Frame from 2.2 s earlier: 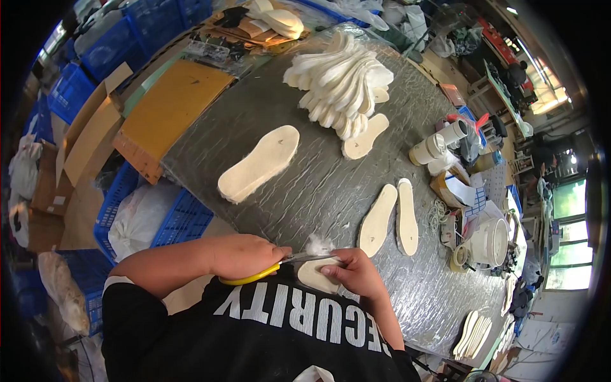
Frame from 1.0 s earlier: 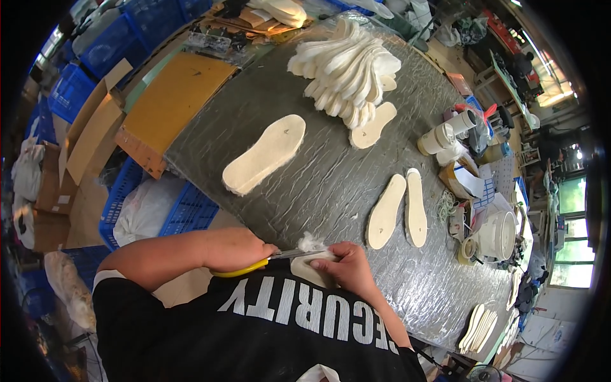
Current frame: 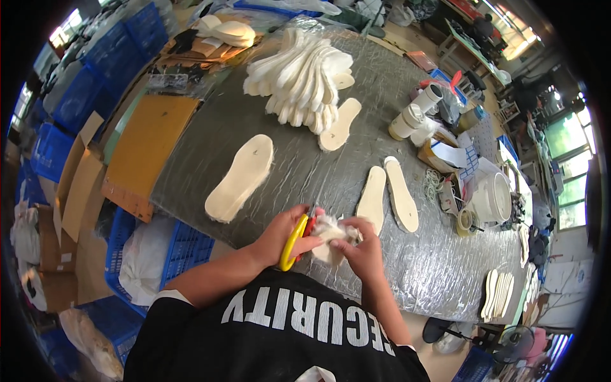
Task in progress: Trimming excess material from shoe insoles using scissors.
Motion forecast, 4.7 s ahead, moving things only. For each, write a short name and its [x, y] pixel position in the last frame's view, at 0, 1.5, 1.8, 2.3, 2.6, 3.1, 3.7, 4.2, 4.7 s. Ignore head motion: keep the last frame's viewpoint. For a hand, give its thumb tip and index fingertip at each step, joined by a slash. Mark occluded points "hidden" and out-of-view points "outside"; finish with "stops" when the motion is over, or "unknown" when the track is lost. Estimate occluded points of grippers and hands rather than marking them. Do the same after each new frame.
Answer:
yellow and red handled scissors: [304, 229] [311, 251] [313, 253] [313, 255] [315, 254] [315, 252] [335, 251] [335, 260] [333, 260]
cream fleece-lined insole: [332, 243] [377, 235] [380, 233] [383, 233] [383, 233] [387, 235] [400, 246] [406, 248] [408, 248]
left hand: [318, 246]/[321, 219] [308, 262]/[310, 240] [310, 264]/[312, 241] [310, 264]/[311, 244] [313, 264]/[316, 241] [317, 265]/[324, 240] [329, 262]/[340, 235] [327, 268]/[337, 242] [326, 267]/[332, 243]
right hand: [335, 240]/[342, 238] [356, 241]/[365, 222] [353, 244]/[360, 228] [352, 242]/[359, 229] [348, 245]/[355, 232] [356, 247]/[363, 232] [369, 254]/[380, 234] [368, 257]/[379, 239] [363, 257]/[376, 240]

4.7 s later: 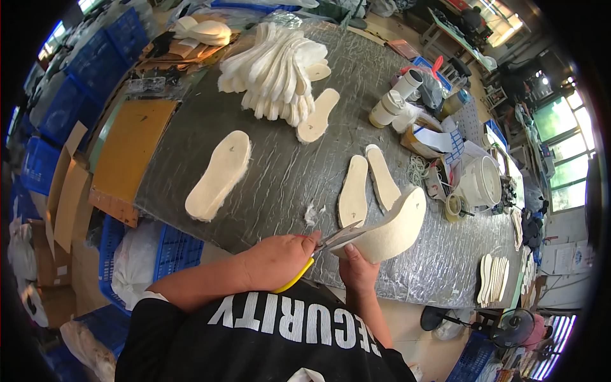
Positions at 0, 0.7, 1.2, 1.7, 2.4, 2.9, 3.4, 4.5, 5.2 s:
yellow and red handled scissors: [314, 252] [302, 228] [308, 216] [271, 228] [166, 213] [151, 221] [256, 219] [296, 197] [292, 204]
cream fleece-lined insole: [390, 236] [376, 234] [356, 234] [334, 222] [212, 172] stops
cream fleece-lined insole: [353, 192] [353, 192] [353, 192] [353, 192] [353, 192] [353, 192] [357, 195] [343, 233] [367, 241]
left hand: [307, 260]/[312, 235] [314, 245]/[314, 228] [326, 219]/[325, 208] [281, 241]/[281, 221] [177, 210]/[168, 199] [152, 204]/[149, 204] [268, 218]/[264, 203] [324, 212]/[306, 182] [308, 217]/[307, 193]
right hand: [345, 248]/[358, 229] [347, 249]/[354, 229] [362, 230]/[350, 220] [337, 228]/[336, 220] [215, 184]/[218, 179] [307, 213]/[308, 211] [347, 212]/[354, 206] [344, 258]/[347, 245] [380, 247]/[365, 219]

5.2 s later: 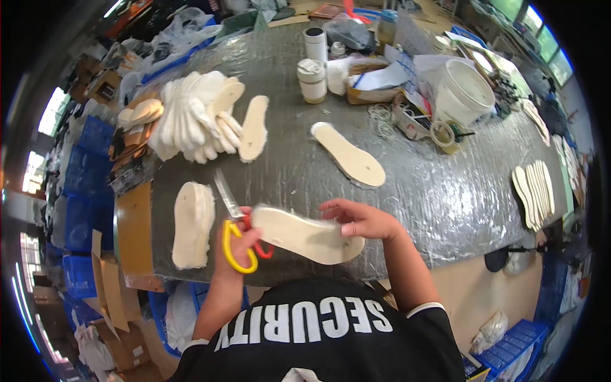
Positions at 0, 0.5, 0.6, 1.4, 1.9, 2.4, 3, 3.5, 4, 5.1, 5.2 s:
yellow and red handled scissors: [239, 227] [266, 232] [266, 241] [266, 238] [277, 260] [282, 261] [285, 266] [287, 266] [289, 267] [281, 272] [282, 271]
cream fleece-lined insole: [307, 236] [279, 239] [278, 239] [233, 263] [246, 259] [244, 261] [248, 263] [245, 264] [241, 270] [238, 283] [241, 284]
left hand: [258, 233]/[250, 211] [287, 242]/[277, 218] [282, 247]/[272, 221] [282, 246]/[280, 225] [275, 271]/[271, 243] [275, 271]/[275, 246] [276, 276]/[278, 253] [277, 279]/[278, 256] stops
right hand: [341, 233]/[323, 207] [313, 236]/[306, 228] [317, 234]/[310, 226] [307, 262]/[303, 253] [315, 250]/[311, 241] [317, 250]/[315, 239] [320, 252]/[319, 243] [318, 251]/[317, 240] [316, 253]/[315, 242] [308, 262]/[305, 252] [309, 263]/[305, 252]

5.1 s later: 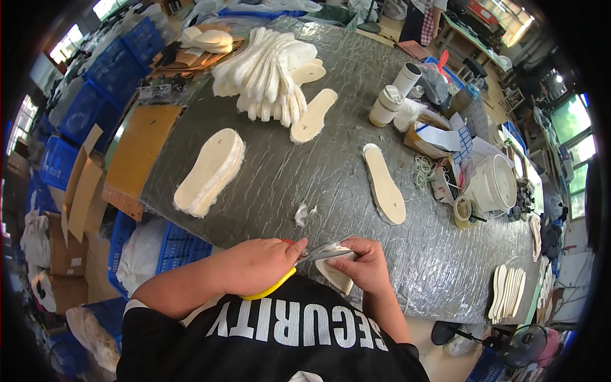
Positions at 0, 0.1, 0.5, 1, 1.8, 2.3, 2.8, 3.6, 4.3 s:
yellow and red handled scissors: [298, 262] [298, 262] [296, 263] [292, 261] [306, 215] [287, 200] [301, 257] [312, 252] [313, 252]
cream fleece-lined insole: [334, 267] [335, 268] [335, 271] [335, 270] [340, 223] [358, 223] [388, 219] [394, 229] [396, 231]
left hand: [288, 268]/[299, 242] [287, 270]/[296, 244] [285, 272]/[297, 246] [285, 277]/[300, 247] [327, 233]/[319, 198] [305, 213]/[301, 189] [295, 264]/[302, 241] [312, 267]/[310, 242] [313, 265]/[309, 239]
right hand: [328, 264]/[330, 253] [329, 264]/[329, 253] [326, 266]/[327, 257] [326, 265]/[325, 255] [356, 234]/[326, 211] [357, 228]/[350, 215] [374, 221]/[373, 206] [368, 232]/[377, 216] [366, 232]/[375, 217]

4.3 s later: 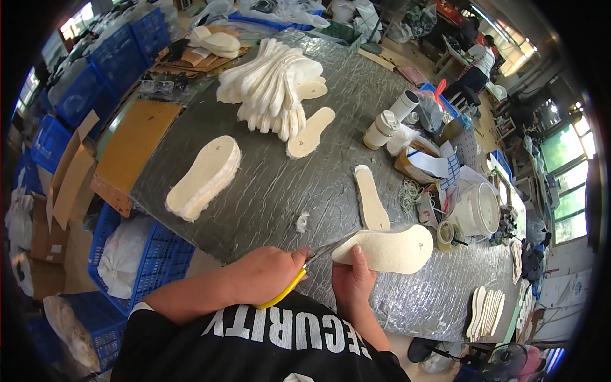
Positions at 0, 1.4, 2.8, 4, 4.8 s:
yellow and red handled scissors: [305, 265] [291, 271] [301, 266] [298, 230] [304, 253]
cream fleece-lined insole: [384, 250] [387, 252] [382, 249] [361, 249] [371, 240]
left hand: [304, 278]/[301, 252] [288, 283]/[289, 260] [299, 276]/[300, 250] [314, 251]/[315, 216] [305, 265]/[305, 235]
right hand: [356, 250]/[365, 237] [360, 251]/[371, 235] [345, 254]/[357, 237] [324, 259]/[333, 237] [348, 244]/[354, 229]

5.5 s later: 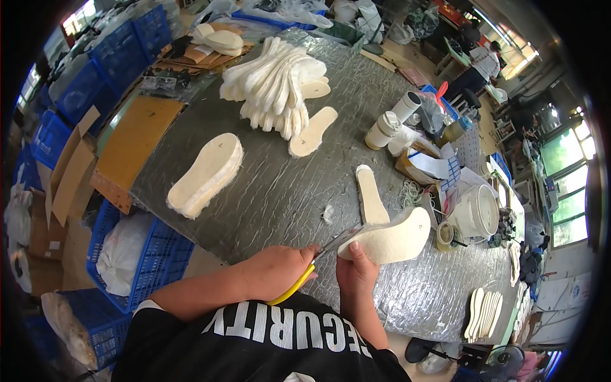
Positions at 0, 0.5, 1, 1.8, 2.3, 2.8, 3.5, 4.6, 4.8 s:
yellow and red handled scissors: [313, 260] [312, 259] [310, 260] [307, 259] [308, 260] [294, 249] [283, 217] [265, 222] [268, 225]
cream fleece-lined insole: [387, 242] [386, 241] [383, 240] [382, 240] [383, 238] [379, 233] [336, 221] [320, 225] [318, 227]
left hand: [313, 276]/[313, 250] [313, 276]/[313, 248] [312, 275]/[310, 248] [308, 274]/[308, 241] [307, 275]/[308, 244] [310, 262]/[310, 249] [294, 222]/[298, 212] [276, 233]/[281, 220] [272, 232]/[282, 231]
right hand: [353, 245]/[366, 229] [351, 244]/[366, 228] [348, 245]/[363, 230] [348, 248]/[359, 230] [344, 251]/[357, 230] [349, 247]/[355, 229] [368, 225]/[352, 214] [335, 228]/[333, 209] [340, 234]/[334, 210]

